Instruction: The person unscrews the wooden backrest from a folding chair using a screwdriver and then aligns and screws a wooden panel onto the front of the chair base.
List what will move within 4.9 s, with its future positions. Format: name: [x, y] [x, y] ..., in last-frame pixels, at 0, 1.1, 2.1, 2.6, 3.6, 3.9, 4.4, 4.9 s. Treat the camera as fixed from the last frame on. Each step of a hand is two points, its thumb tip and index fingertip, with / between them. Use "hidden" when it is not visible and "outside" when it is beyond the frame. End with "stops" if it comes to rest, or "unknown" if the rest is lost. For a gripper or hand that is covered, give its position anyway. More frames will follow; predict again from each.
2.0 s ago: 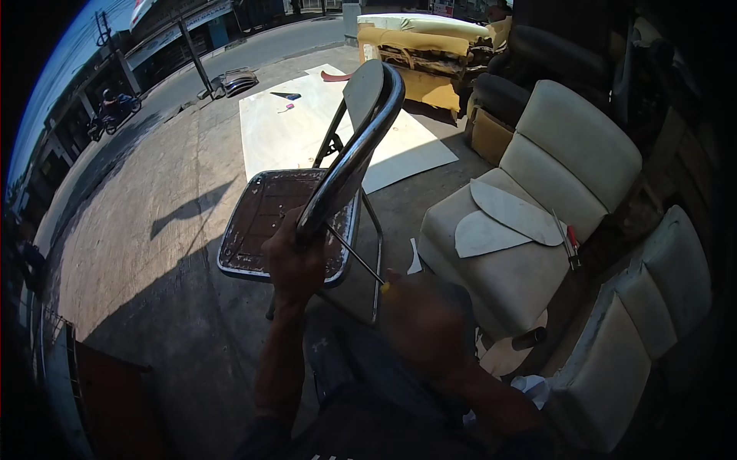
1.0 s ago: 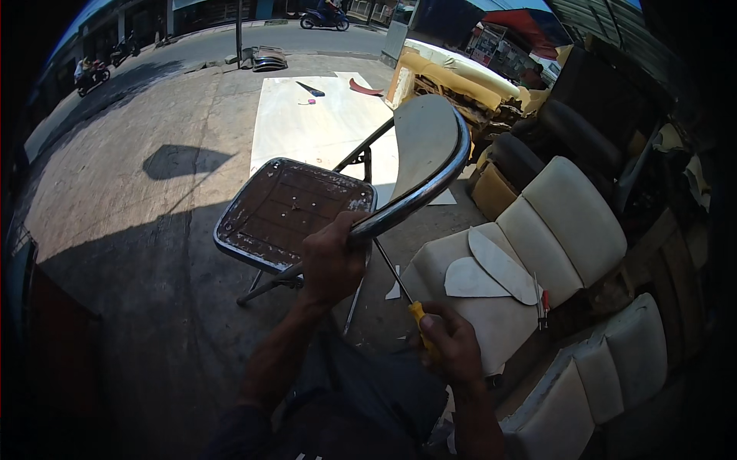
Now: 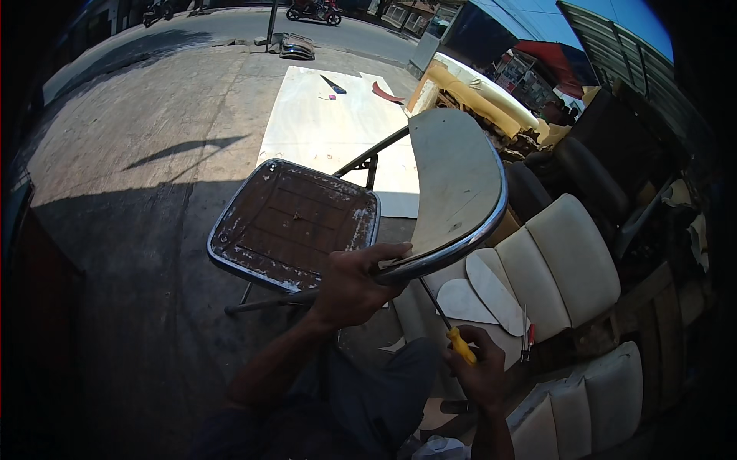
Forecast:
metal folding chair with plywood backrest: [351, 224] [330, 213] [332, 279] [339, 275] [319, 279] [307, 271] [311, 272] [305, 280]
yellow-handled screwdriver: [450, 330] [556, 192] [420, 192] [383, 186] [373, 205] [373, 203] [388, 225] [404, 300]
left hand: [406, 280]/[408, 246] [409, 293]/[414, 251] [108, 302]/[87, 237] [363, 250]/[394, 215] [364, 253]/[387, 213] [333, 254]/[335, 200] [333, 252]/[343, 209] [341, 249]/[356, 197]
right hand: [450, 347]/[458, 330] [533, 199]/[533, 191] [408, 218]/[392, 195] [373, 210]/[354, 202] [362, 237]/[357, 220] [361, 237]/[355, 220] [383, 244]/[378, 218] [408, 330]/[416, 303]

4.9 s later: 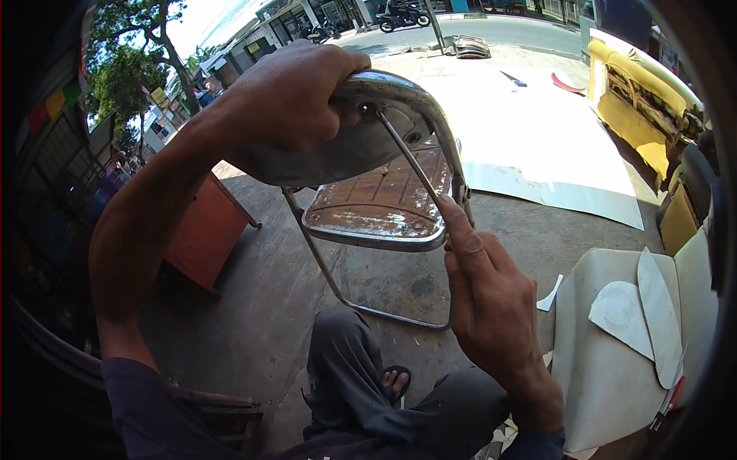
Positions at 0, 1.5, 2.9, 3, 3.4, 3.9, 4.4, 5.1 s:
yellow-handled screwdriver: [433, 195] [463, 145] [523, 298] [527, 306] [489, 322] [485, 323] [489, 323] [493, 321]
small metal screw: hidden hidden hidden [501, 303] [471, 271] [474, 275] [473, 280] [487, 305]
left hand: [347, 116]/[365, 69] [333, 120]/[345, 91] [494, 281]/[506, 287] [497, 280]/[510, 282] [460, 261]/[477, 266] [465, 265]/[480, 269] [469, 274]/[479, 274] [484, 298]/[490, 298]
right hand: [449, 262]/[447, 200] [455, 159]/[462, 157] [497, 303]/[509, 281] [510, 312]/[531, 287] [484, 342]/[492, 316] [482, 343]/[486, 324] [490, 336]/[496, 323] [492, 327]/[501, 318]

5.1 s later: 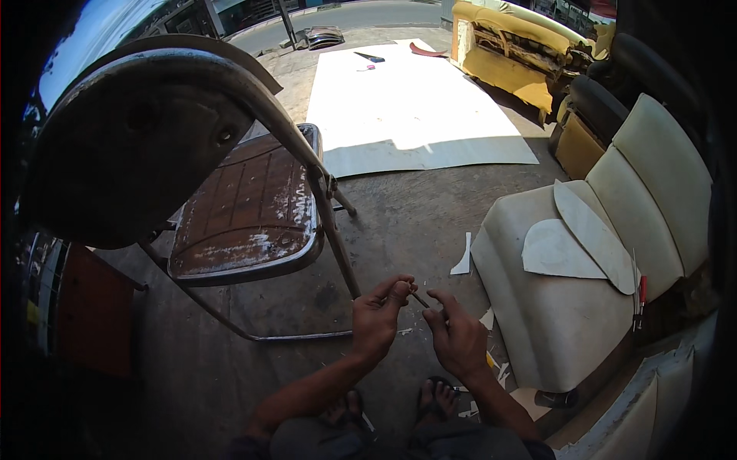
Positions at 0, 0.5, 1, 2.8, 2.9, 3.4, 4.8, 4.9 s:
metal folding chair with plywood backrest: [219, 195] [219, 195] [207, 198] hidden hidden [228, 167] [312, 231] [317, 240]
yellow-handled screwdriver: [427, 306] hidden hidden [471, 361] stops
left hand: [406, 284]/[412, 280] [368, 265]/[367, 247] unknown
right hand: [428, 312]/[434, 298] [437, 303]/[440, 300] outside/[275, 1] [443, 351]/[450, 345] [448, 358]/[455, 352] [385, 301]/[396, 281] [412, 298]/[404, 284] [420, 309]/[417, 296]

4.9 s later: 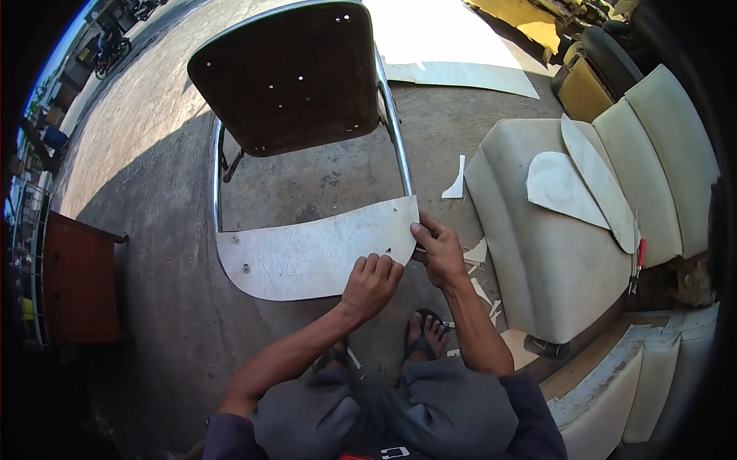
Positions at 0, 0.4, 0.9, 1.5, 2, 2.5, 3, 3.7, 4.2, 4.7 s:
metal folding chair with plywood backrest: [302, 149] [338, 209] [335, 210] [331, 216] stops
slim utility knife: [463, 330] [463, 330] [463, 330] [473, 309] [418, 289] stops
left hand: [393, 277]/[393, 273] [405, 306]/[400, 294] [403, 298]/[395, 277] [405, 310]/[395, 285] [411, 305]/[398, 280] [413, 306]/[401, 274] stops
right hand: [415, 225]/[411, 213] [425, 256]/[429, 245] [470, 337]/[471, 324] [470, 315]/[474, 307] [423, 309]/[423, 281] [424, 304]/[426, 278] [423, 312]/[424, 280] [425, 298]/[424, 280] stops

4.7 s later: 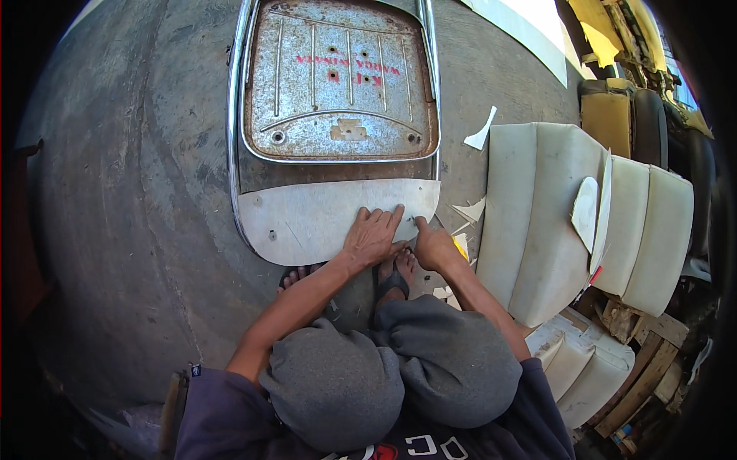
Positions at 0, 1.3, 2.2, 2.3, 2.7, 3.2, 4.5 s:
slim utility knife: [416, 222] [411, 222] [406, 209] [404, 209] [406, 211] [404, 209] [414, 214]
left hand: [405, 241]/[400, 204] [395, 253]/[394, 208] [363, 238]/[377, 199] [363, 238]/[378, 199] [364, 237]/[380, 199] stops
right hand: [426, 242]/[421, 220] [424, 224]/[421, 216] [421, 209]/[428, 203] [421, 208]/[426, 202] [418, 208]/[422, 202] [416, 207]/[417, 203] [427, 210]/[433, 207]

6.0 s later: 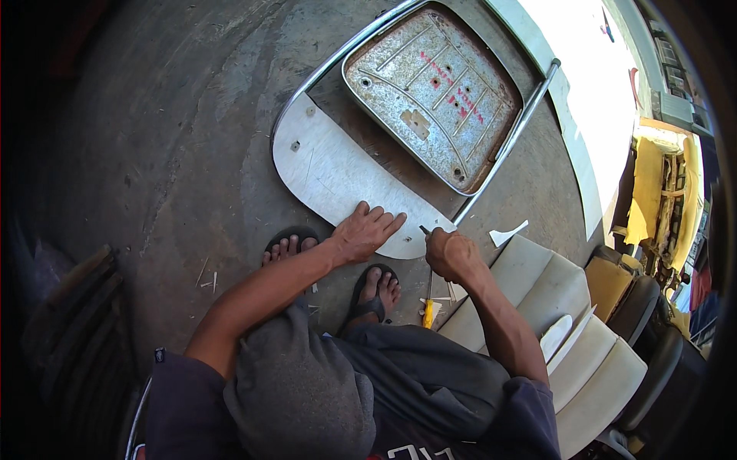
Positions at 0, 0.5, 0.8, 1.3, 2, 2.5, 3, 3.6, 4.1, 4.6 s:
slim utility knife: [426, 232] [417, 249] [417, 248] [418, 241] [415, 243] [420, 248] [425, 243] [444, 233] [414, 249] [412, 250]
right hand: [432, 245]/[438, 248] [414, 263]/[422, 264] [414, 262]/[422, 262] [429, 258]/[431, 267] [419, 263]/[422, 271] [420, 265]/[424, 273] [423, 236]/[420, 251] [432, 230]/[436, 233] [410, 251]/[413, 260] [405, 254]/[413, 259]

